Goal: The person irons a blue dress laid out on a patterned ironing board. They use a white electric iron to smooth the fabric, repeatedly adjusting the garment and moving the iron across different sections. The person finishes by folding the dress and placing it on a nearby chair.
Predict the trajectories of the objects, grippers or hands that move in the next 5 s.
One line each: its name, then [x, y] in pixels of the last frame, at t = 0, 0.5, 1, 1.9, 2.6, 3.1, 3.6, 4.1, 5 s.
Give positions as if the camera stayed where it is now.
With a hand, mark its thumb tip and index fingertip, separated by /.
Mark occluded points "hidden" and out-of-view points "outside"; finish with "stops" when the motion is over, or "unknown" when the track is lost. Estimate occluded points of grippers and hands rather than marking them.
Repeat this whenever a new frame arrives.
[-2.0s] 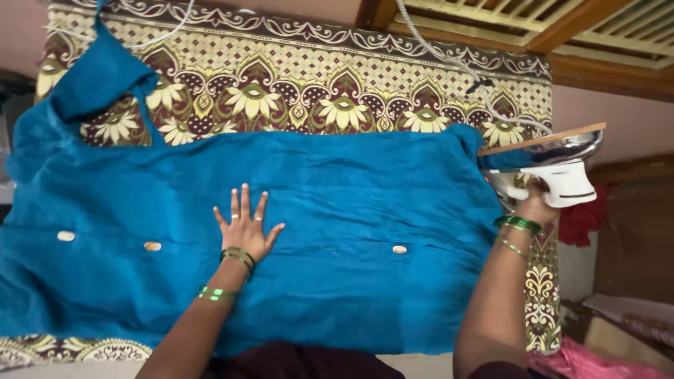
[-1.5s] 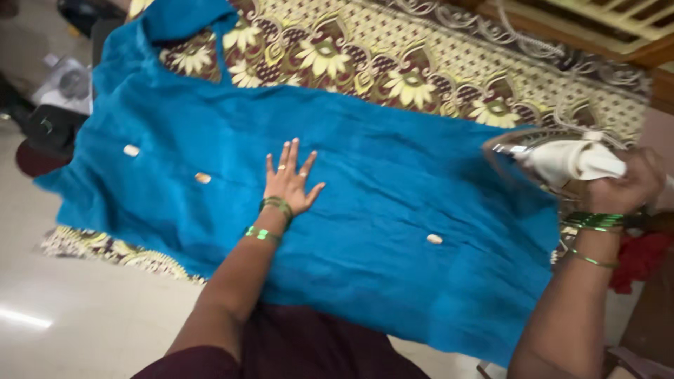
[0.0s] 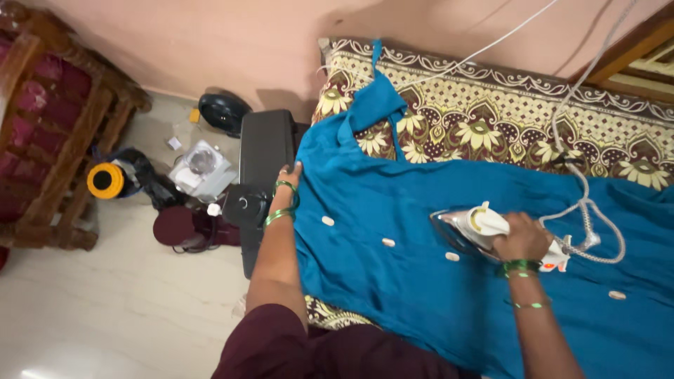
white electric iron: [484, 232] [468, 229] [469, 215] [414, 171] [417, 183] [439, 220] [520, 244] [642, 277] [510, 239]
left hand: [301, 160]/[288, 163] [314, 143]/[304, 135] [351, 145]/[346, 133] [335, 159]/[336, 146] [329, 157]/[301, 143] [358, 182]/[333, 163] [432, 247]/[418, 211] [419, 249]/[413, 217] [422, 255]/[405, 217]
right hand: [503, 233]/[503, 222] [477, 227]/[479, 217] [484, 209]/[494, 211] [424, 162]/[425, 157] [428, 175]/[425, 171] [453, 223]/[446, 209] [533, 242]/[536, 238] [661, 270]/[661, 262] [500, 234]/[520, 225]

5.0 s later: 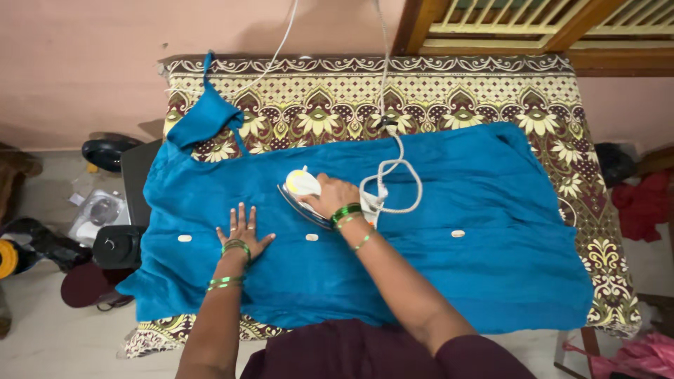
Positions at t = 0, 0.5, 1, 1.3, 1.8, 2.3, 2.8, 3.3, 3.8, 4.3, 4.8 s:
white electric iron: [316, 199] [397, 164] [461, 168] [413, 179] [307, 174] [253, 161] [358, 150] [391, 155] [275, 163] [326, 174] [390, 198]
left hand: [274, 236]/[253, 206] [275, 235]/[254, 206] [272, 234]/[250, 203] [268, 232]/[247, 203] [257, 226]/[244, 208] [252, 225]/[240, 207] [248, 225]/[236, 208] [250, 225]/[238, 207] [252, 223]/[237, 207] [253, 229]/[238, 213] [254, 230]/[239, 216]
right hand: [301, 197]/[325, 185] [382, 151]/[410, 152] [447, 154]/[476, 154] [404, 180]/[426, 164] [292, 178]/[310, 160] [238, 170]/[253, 147] [348, 155]/[361, 139] [383, 162]/[396, 144] [264, 170]/[276, 153] [326, 173]/[329, 166] [396, 197]/[394, 187]

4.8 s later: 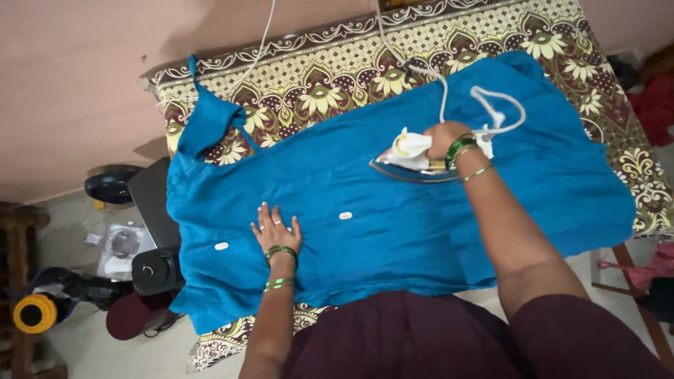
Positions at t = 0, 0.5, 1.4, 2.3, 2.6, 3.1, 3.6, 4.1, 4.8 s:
white electric iron: [421, 157] [365, 187] [518, 137] [552, 140] [516, 121] [505, 92] [469, 148] [504, 139] [485, 223]
left hand: [293, 218]/[275, 207] [294, 212]/[275, 201] [321, 208]/[297, 192] [411, 197]/[392, 172] [409, 196]/[387, 173] [408, 199]/[386, 177] [399, 198]/[380, 178] [390, 197]/[378, 179] [394, 243]/[368, 216]
right hand: [428, 153]/[424, 145] [367, 177]/[359, 171] [524, 129]/[525, 124] [560, 131]/[557, 121] [526, 114]/[532, 107] [514, 82]/[520, 74] [479, 138]/[473, 132] [504, 138]/[508, 127] [495, 213]/[492, 206]

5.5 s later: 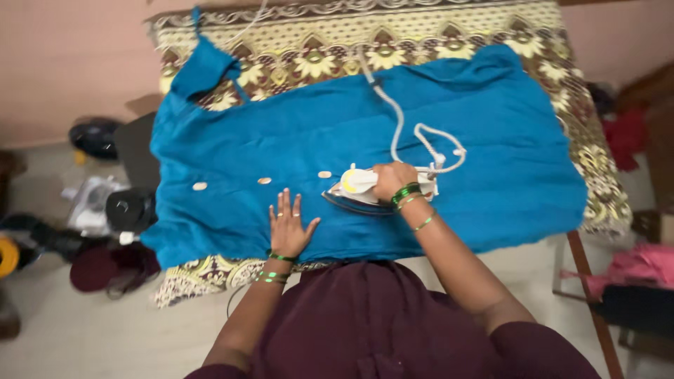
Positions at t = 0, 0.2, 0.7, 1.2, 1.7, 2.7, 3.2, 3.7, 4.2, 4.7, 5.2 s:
white electric iron: [369, 189] [393, 188] [470, 192] [544, 168] [579, 139] [628, 160] [653, 184] [648, 183] [621, 158] [546, 137] [540, 123]
blue dress: [348, 165] [348, 165] [348, 165] [348, 165] [348, 165] [345, 160] [357, 149] [359, 154] [358, 147] stops
left hand: [319, 218]/[296, 194] [319, 216]/[297, 192] [324, 216]/[304, 192] [368, 203]/[346, 178] [388, 190]/[374, 165] [514, 152]/[511, 139] [532, 144]/[522, 133] [532, 162]/[536, 157] [506, 175]/[500, 159] [407, 146]/[390, 124] [401, 144]/[388, 124]
right hand: [377, 180]/[376, 175] [401, 179]/[403, 175] [479, 182]/[485, 176] [553, 162]/[563, 153] [579, 135]/[600, 125] [652, 148]/[661, 156] outside [667, 174]/outside [639, 142]/[649, 144] [552, 131]/[551, 121] [545, 117]/[547, 110]

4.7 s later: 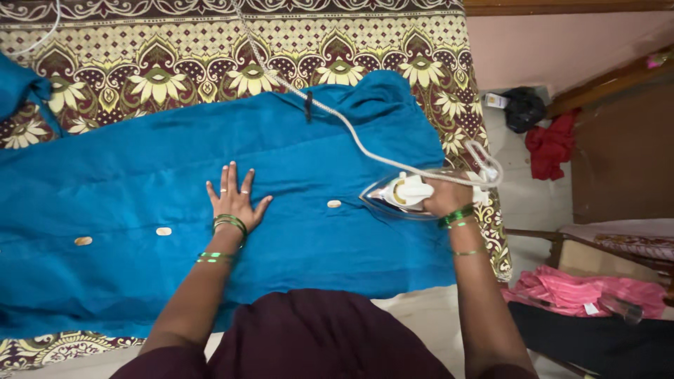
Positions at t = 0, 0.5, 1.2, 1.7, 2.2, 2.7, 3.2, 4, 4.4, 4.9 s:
white electric iron: [413, 195] [409, 177] [386, 187] [414, 174] [397, 162] [425, 146] [473, 170] [481, 198] [450, 193] [421, 197]
blue dress: [193, 216] [193, 216] [193, 216] [193, 216] [193, 216] [193, 216] [193, 216] [182, 209] [200, 198] [203, 196]
left hand: [269, 197]/[250, 170] [261, 195]/[247, 171] [260, 190]/[246, 166] [258, 188]/[245, 165] [257, 187]/[244, 164] [258, 188]/[245, 165] [298, 206]/[289, 179] [377, 150]/[370, 133] [378, 77]/[371, 66] [390, 59]/[383, 42]
right hand: [418, 189]/[418, 177] [413, 171]/[416, 163] [393, 180]/[393, 173] [415, 168]/[419, 158] [397, 153]/[406, 148] [429, 142]/[441, 134] [482, 166]/[493, 158] [487, 193]/[504, 189] [459, 187]/[468, 184] [424, 198]/[433, 192]

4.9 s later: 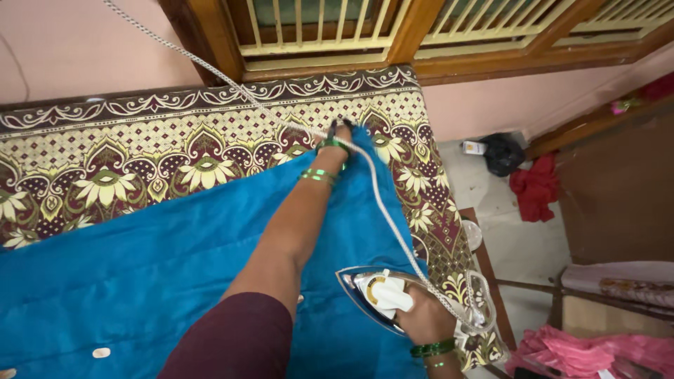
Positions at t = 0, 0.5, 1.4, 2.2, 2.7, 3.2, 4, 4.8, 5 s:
white electric iron: [392, 299] [365, 260] [354, 230] [350, 172] [331, 217] [221, 271] [128, 247] [227, 229] [291, 230]
blue dress: [147, 321] [157, 309] [169, 301] [140, 335] stops
left hand: [351, 142]/[344, 125] [352, 115]/[353, 107] [368, 95]/[368, 84] [207, 268]/[186, 239] [95, 331]/[53, 317] [91, 326]/[53, 309] [61, 323]/[17, 310] [56, 321]/[14, 309] [54, 322]/[13, 309]
right hand: [395, 301]/[405, 292] [355, 267]/[371, 244] [315, 236]/[349, 225] [328, 164]/[365, 165] [310, 211]/[346, 201] [206, 280]/[237, 250] [106, 257]/[146, 229] [201, 229]/[239, 210] [271, 219]/[309, 210]

